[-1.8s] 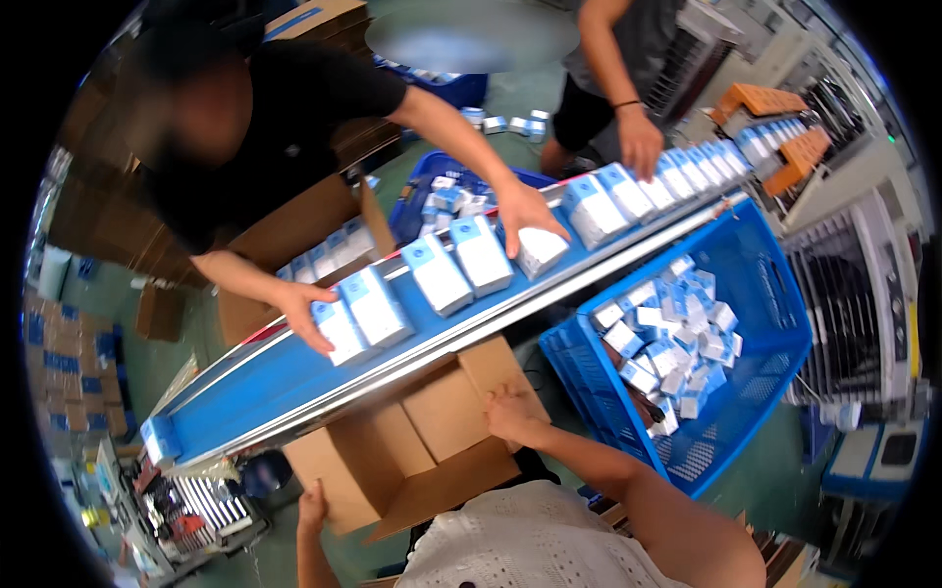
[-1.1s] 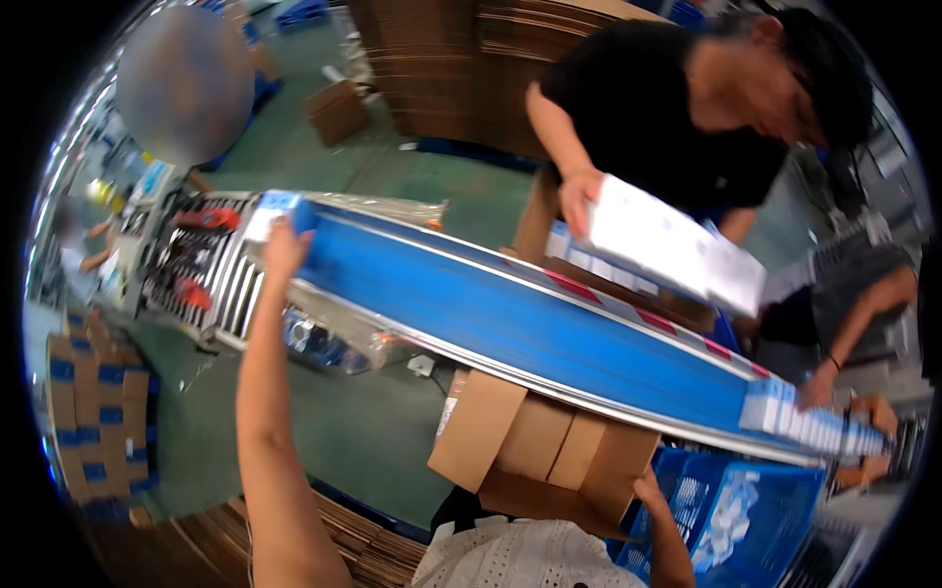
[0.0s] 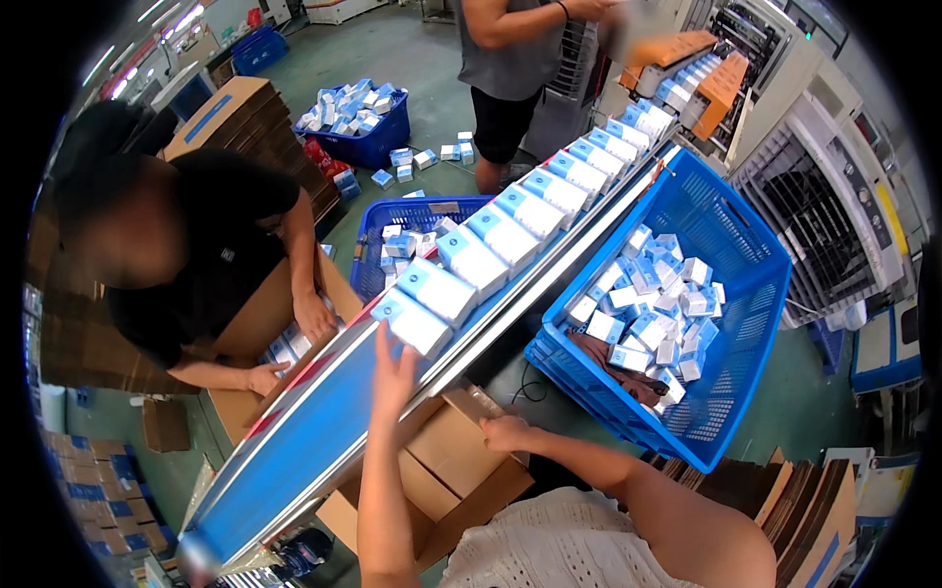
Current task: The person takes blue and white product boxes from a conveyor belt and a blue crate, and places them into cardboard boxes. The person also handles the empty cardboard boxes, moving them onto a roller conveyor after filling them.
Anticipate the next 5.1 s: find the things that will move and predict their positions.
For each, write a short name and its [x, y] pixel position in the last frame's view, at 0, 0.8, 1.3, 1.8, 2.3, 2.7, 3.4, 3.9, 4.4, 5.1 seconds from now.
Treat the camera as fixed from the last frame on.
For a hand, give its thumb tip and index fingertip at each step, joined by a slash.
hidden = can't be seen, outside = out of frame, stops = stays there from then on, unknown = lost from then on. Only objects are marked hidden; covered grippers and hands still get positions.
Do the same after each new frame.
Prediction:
brown cardboard box: [430, 478] [425, 475] [420, 476] [432, 468] [451, 460] [455, 463] [439, 467] [445, 463] [438, 473] [443, 487]
blue and white tissue pack: [411, 323] [365, 364] [365, 364] [365, 364] hidden hidden hidden hidden hidden hidden
blue and white tissue pack: hidden hidden [542, 273] [542, 273] [441, 285] [404, 332] [404, 332] [404, 332] hidden hidden
row of five blue and white packs: hidden hidden hidden hidden hidden hidden [567, 187] [541, 212] [395, 348] [455, 485]
left hand: [408, 352]/[386, 327] [482, 481]/[476, 467] [478, 477]/[474, 465] [433, 427]/[424, 412] [431, 314]/[404, 314] [452, 432]/[449, 425] [478, 482]/[469, 469] [483, 485]/[475, 474] [340, 381]/[322, 387] [391, 524]/[378, 504]
right hand: [489, 440]/[488, 425] [485, 439]/[487, 429] [484, 436]/[485, 425] [486, 436]/[484, 426] [488, 444]/[494, 434] [559, 331]/[573, 328] [553, 340]/[565, 340] [589, 168]/[595, 171] [430, 293]/[449, 272] [518, 449]/[523, 433]

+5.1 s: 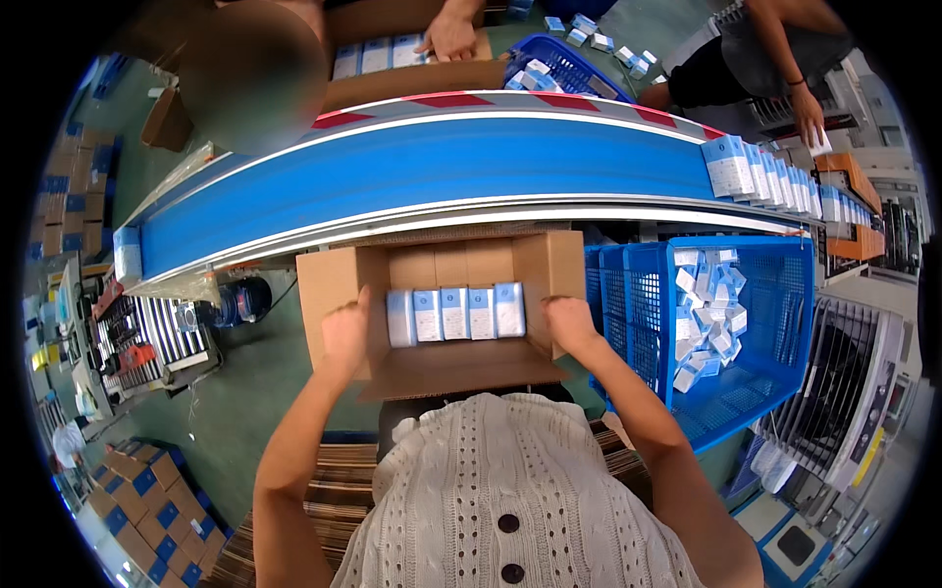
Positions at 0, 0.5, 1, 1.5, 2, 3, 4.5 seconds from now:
brown cardboard box: [449, 309] [450, 332] [433, 329] [456, 303] stops
row of five blue and white packs: [755, 172] [755, 172] [755, 172] [755, 172] [474, 161] [457, 270] [450, 266]
row of five blue and white packs: hidden hidden hidden hidden [745, 175] [745, 175] [472, 162]
left hand: [366, 315]/[367, 287] [426, 307]/[441, 287] [480, 290]/[491, 277] [432, 270]/[440, 260] [427, 144]/[382, 134] [414, 283]/[393, 267] [415, 149]/[363, 143]
right hand: [536, 322]/[551, 311] [542, 313]/[555, 309] [529, 310]/[539, 305] [706, 193]/[704, 199] [578, 136]/[597, 136] [494, 273]/[505, 267] [566, 133]/[583, 130]

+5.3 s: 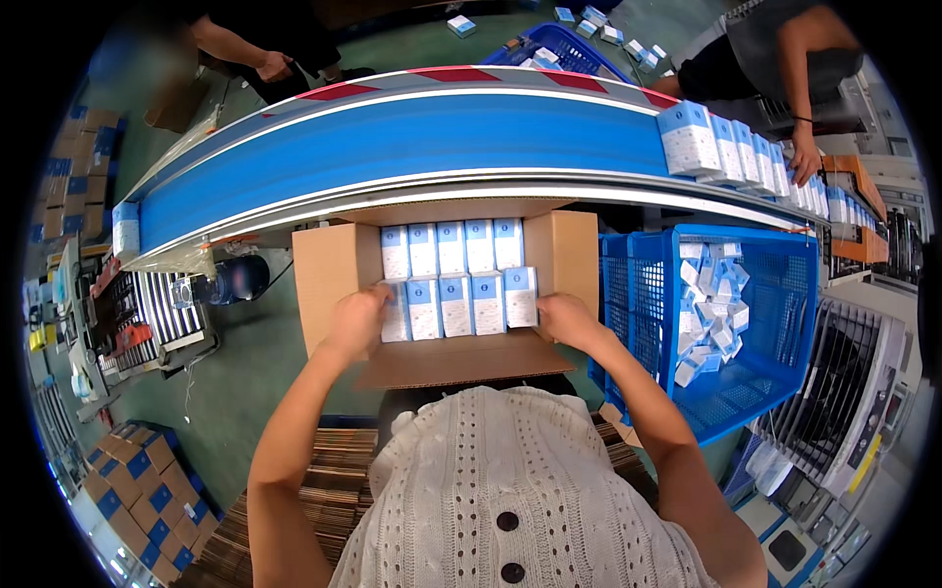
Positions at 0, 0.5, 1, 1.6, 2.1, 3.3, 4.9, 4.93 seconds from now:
brown cardboard box: [449, 294] [458, 288] [458, 292] [458, 291] [464, 283] [464, 283] [544, 279] [544, 280]
row of five blue and white packs: [729, 148] [729, 148] [729, 148] [729, 148] [729, 148] [460, 251] [575, 242] [575, 242]
row of five blue and white packs: hidden hidden hidden hidden [782, 174] [782, 174] [687, 140] [688, 140]
left hand: [382, 312]/[384, 300] [465, 294]/[463, 279] [511, 290]/[507, 276] [503, 287]/[511, 276] [456, 135]/[462, 137] [413, 261]/[374, 231] [596, 86]/[552, 66] [596, 86]/[557, 65]
right hand: [546, 319]/[540, 316] [549, 327]/[546, 328] [554, 335]/[552, 333] [553, 334]/[552, 330] [698, 135]/[700, 148] [502, 265]/[524, 247] [626, 274]/[627, 277] [628, 274]/[629, 276]

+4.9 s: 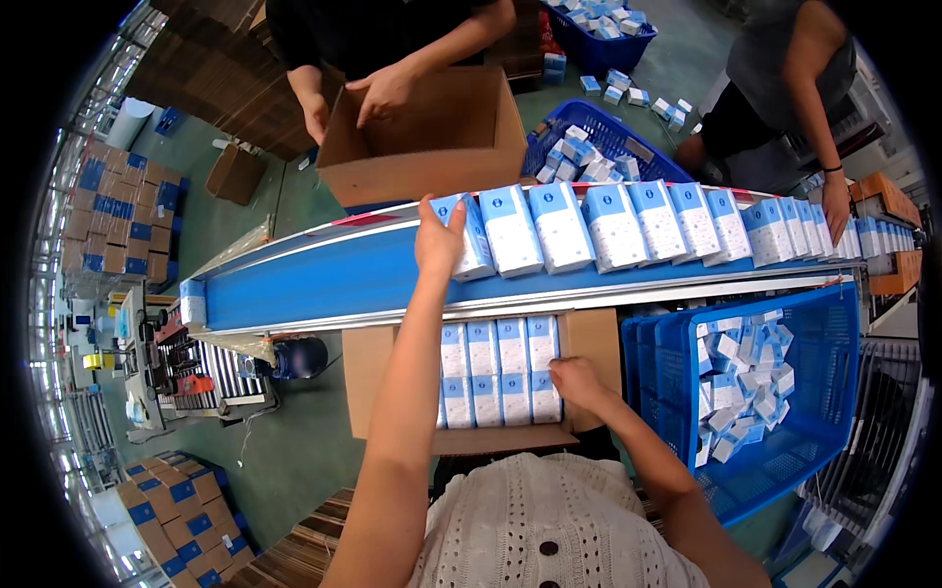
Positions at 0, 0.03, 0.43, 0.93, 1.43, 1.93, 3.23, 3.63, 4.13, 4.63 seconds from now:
brown cardboard box: [486, 379] [486, 380] [498, 380] [518, 384] [518, 384] [518, 384] [518, 384] [518, 384] [527, 376] [533, 371]
row of five blue and white packs: [559, 226] [560, 226] [560, 224] [529, 235] [520, 399] [539, 420] [539, 420] [539, 420] [539, 420] hidden
row of five blue and white packs: hidden hidden hidden [731, 244] [731, 244] [731, 244] [551, 358] stops
left hand: [459, 205]/[428, 197] [458, 205]/[430, 195] [442, 201]/[432, 188] [447, 224]/[416, 221] [437, 417]/[393, 380] [502, 417]/[509, 383] [474, 369]/[443, 346] [469, 368]/[449, 365] [384, 405]/[386, 402] [481, 402]/[442, 370]
right hand: [554, 373]/[558, 375] [556, 373]/[559, 374] [566, 373]/[575, 376] [602, 219]/[623, 214] [595, 408]/[620, 380] [669, 365]/[668, 366] [571, 367]/[592, 357] [575, 369]/[581, 367] [665, 355]/[665, 371] [635, 287]/[640, 303]

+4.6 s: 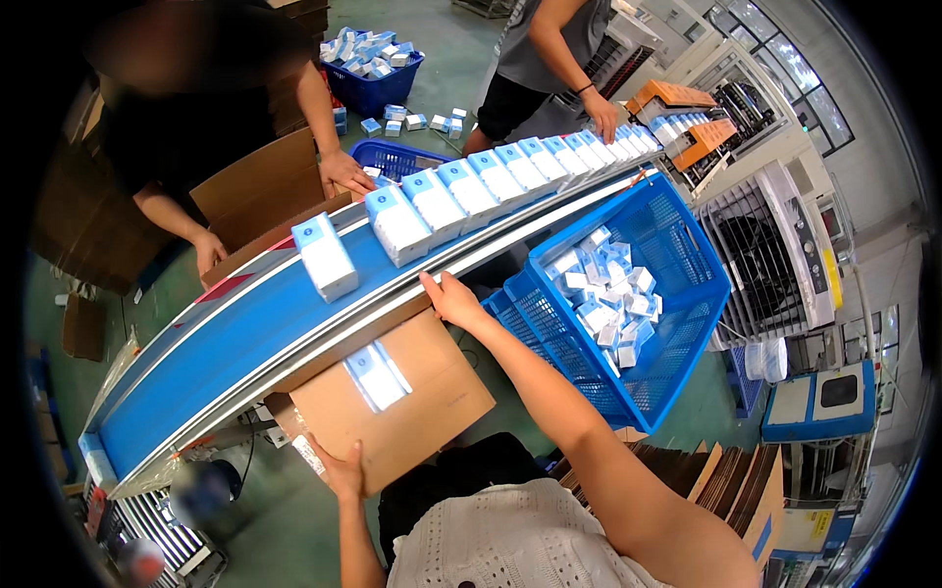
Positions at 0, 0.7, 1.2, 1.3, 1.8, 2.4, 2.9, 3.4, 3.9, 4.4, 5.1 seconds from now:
brown cardboard box: [386, 397] [376, 462] [334, 515] [294, 548] [157, 537] [133, 531] [121, 530] hidden hidden hidden hidden
brown cardboard box with blue label: hidden hidden hidden hidden hidden hidden hidden outside hidden hidden [282, 451]
left hand: [356, 445]/[309, 434] [284, 490]/[272, 490] [270, 556]/[284, 545] [239, 587]/[251, 578] unknown
right hand: [423, 277]/[438, 290] [425, 372]/[419, 367] [324, 472]/[329, 483] [285, 500]/[291, 510] [168, 512]/[174, 523] [128, 518]/[127, 505] [227, 551]/[230, 548] outside outside unknown

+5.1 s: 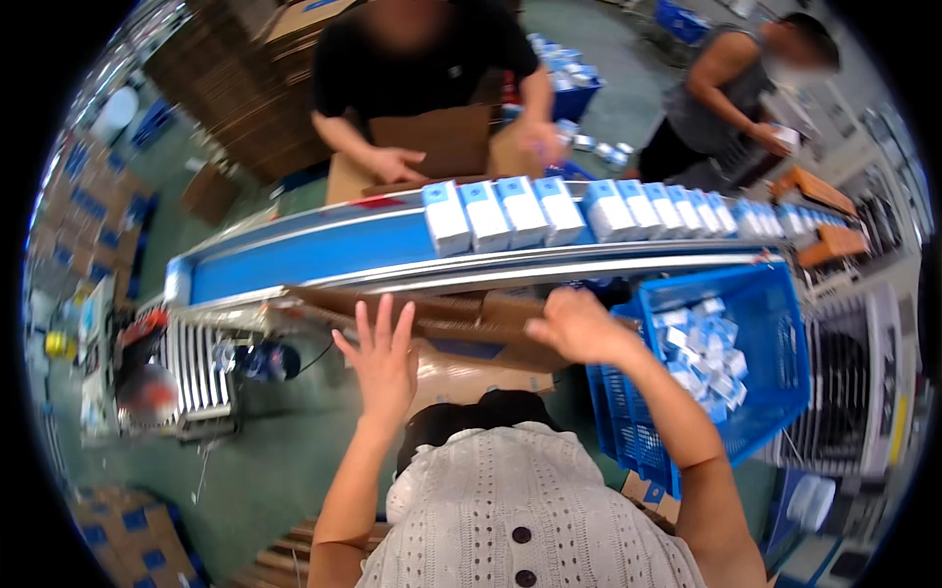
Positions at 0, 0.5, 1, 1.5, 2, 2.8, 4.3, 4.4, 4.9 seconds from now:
brown cardboard box with blue label: [434, 326] [523, 359] [538, 369] [462, 388] [582, 348] [516, 358] [660, 282] stops
blue and white tissue pack: hidden hidden hidden hidden hidden hidden [639, 334] [650, 334] [658, 344]
left hand: [409, 352]/[409, 307] [414, 442]/[413, 445] [536, 419]/[535, 396] [364, 410]/[345, 388] [419, 371]/[438, 377] [391, 408]/[380, 399] [636, 342]/[640, 324] [646, 341]/[651, 323] [654, 356]/[664, 343]
right hand: [533, 328]/[558, 320] [621, 295]/[618, 302] [517, 294]/[527, 283] [560, 325]/[566, 325] [548, 408]/[546, 391] [591, 359]/[591, 351] [659, 388]/[663, 382] [660, 385]/[665, 384] [668, 384]/[673, 382]

